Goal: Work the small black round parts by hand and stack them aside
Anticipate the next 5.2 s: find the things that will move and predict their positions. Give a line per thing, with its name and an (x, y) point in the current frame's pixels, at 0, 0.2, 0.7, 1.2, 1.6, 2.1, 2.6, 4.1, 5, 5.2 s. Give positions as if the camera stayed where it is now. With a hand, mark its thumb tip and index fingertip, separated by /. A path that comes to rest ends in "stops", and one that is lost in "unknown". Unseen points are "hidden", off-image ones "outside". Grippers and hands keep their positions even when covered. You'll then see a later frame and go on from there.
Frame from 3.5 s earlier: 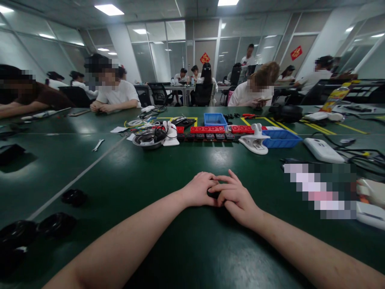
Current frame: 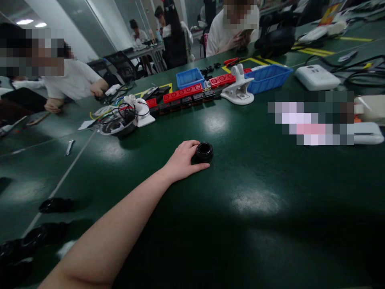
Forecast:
small black round ring part: (203, 153) (203, 153) (204, 154) (202, 156) (197, 157) (196, 158) (202, 155) (203, 159) (202, 164) (203, 159)
left hand: (209, 167)/(205, 150) (208, 166)/(204, 150) (207, 166)/(204, 149) (209, 167)/(204, 151) (206, 166)/(203, 153) (207, 172)/(206, 150) (213, 173)/(201, 150) (211, 174)/(203, 154) (209, 178)/(209, 150) (212, 177)/(205, 150)

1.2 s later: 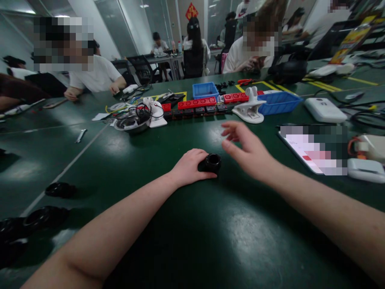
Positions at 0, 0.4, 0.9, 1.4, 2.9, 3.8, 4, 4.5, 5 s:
small black round ring part: (211, 165) (207, 165) (206, 166) (212, 164) (212, 168) (211, 173) (213, 168) (211, 169) (207, 170)
left hand: (216, 177)/(213, 160) (213, 175)/(211, 162) (214, 181)/(215, 160) (219, 184)/(211, 159) (218, 185)/(212, 163) (215, 188)/(218, 160) (219, 187)/(215, 160) (213, 181)/(215, 164) (213, 188)/(218, 163)
right hand: (215, 149)/(218, 133) (208, 164)/(202, 160) (217, 171)/(205, 172) (206, 167)/(212, 156) (204, 171)/(210, 161) (212, 179)/(202, 168) (204, 173)/(209, 159) (212, 171)/(203, 165) (217, 180)/(206, 184)

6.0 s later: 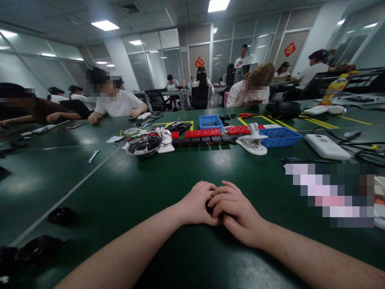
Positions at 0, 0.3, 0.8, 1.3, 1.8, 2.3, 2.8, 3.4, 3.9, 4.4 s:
left hand: (220, 222)/(222, 202) (222, 228)/(226, 197) (234, 236)/(221, 196) (222, 220)/(221, 201) (220, 227)/(225, 199) (226, 224)/(222, 200) (220, 226)/(223, 206) (229, 231)/(226, 194) (224, 220)/(217, 203) (218, 225)/(217, 211)
right hand: (225, 215)/(216, 220) (224, 219)/(213, 219) (218, 199)/(219, 195) (217, 206)/(214, 200) (228, 223)/(218, 233) (213, 207)/(217, 201) (230, 226)/(223, 236) (210, 213)/(215, 197) (212, 206)/(218, 198) (223, 222)/(220, 234)

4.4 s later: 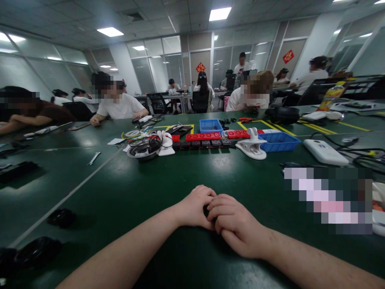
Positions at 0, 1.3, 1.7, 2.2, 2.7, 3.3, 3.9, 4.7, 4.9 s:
small black round ring part: (212, 212) (213, 214) (219, 216) (218, 211) (212, 211) (219, 210) (218, 213) (218, 214) (219, 208)
left hand: (217, 229)/(216, 215) (217, 232)/(222, 213) (223, 237)/(227, 199) (221, 227)/(222, 205) (217, 229)/(220, 210) (227, 237)/(224, 200) (220, 228)/(222, 209) (223, 231)/(225, 204) (225, 227)/(221, 206)
right hand: (222, 226)/(219, 238) (224, 227)/(216, 236) (215, 226)/(209, 207) (214, 213)/(216, 206) (224, 231)/(218, 246) (212, 213)/(214, 202) (220, 218)/(212, 214) (209, 221)/(209, 198) (214, 210)/(215, 197)

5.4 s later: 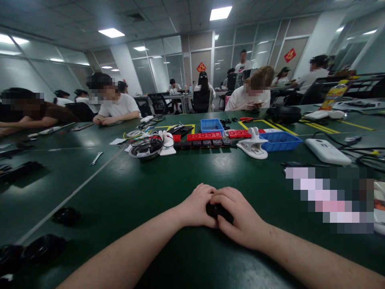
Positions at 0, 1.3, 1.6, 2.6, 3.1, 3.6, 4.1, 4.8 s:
left hand: (219, 225)/(223, 204) (220, 225)/(222, 208) (219, 229)/(219, 214) (225, 224)/(223, 205) (218, 228)/(220, 213) (226, 231)/(224, 199) (222, 226)/(224, 205) (224, 233)/(228, 198)
right hand: (223, 217)/(212, 208) (218, 212)/(215, 206) (227, 224)/(220, 235) (215, 209)/(218, 205) (226, 227)/(219, 236) (214, 216)/(215, 202) (219, 213)/(215, 206) (217, 223)/(210, 205)

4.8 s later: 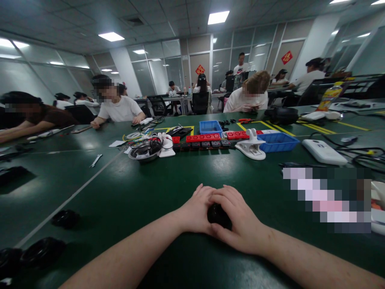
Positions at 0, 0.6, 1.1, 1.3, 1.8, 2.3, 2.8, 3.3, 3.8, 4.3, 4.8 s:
left hand: (222, 234)/(226, 198) (222, 224)/(222, 203) (218, 225)/(219, 211) (219, 229)/(220, 213) (225, 231)/(223, 199) (222, 227)/(221, 204) (217, 231)/(223, 211) (221, 233)/(225, 197) (225, 231)/(224, 203) (219, 230)/(223, 208) (220, 235)/(227, 204)
right hand: (215, 224)/(208, 206) (214, 210)/(216, 203) (222, 220)/(211, 217) (224, 224)/(220, 236) (210, 220)/(213, 203) (214, 214)/(215, 205) (223, 226)/(219, 236) (216, 219)/(209, 203) (213, 212)/(215, 203) (216, 216)/(212, 211) (219, 225)/(206, 217)

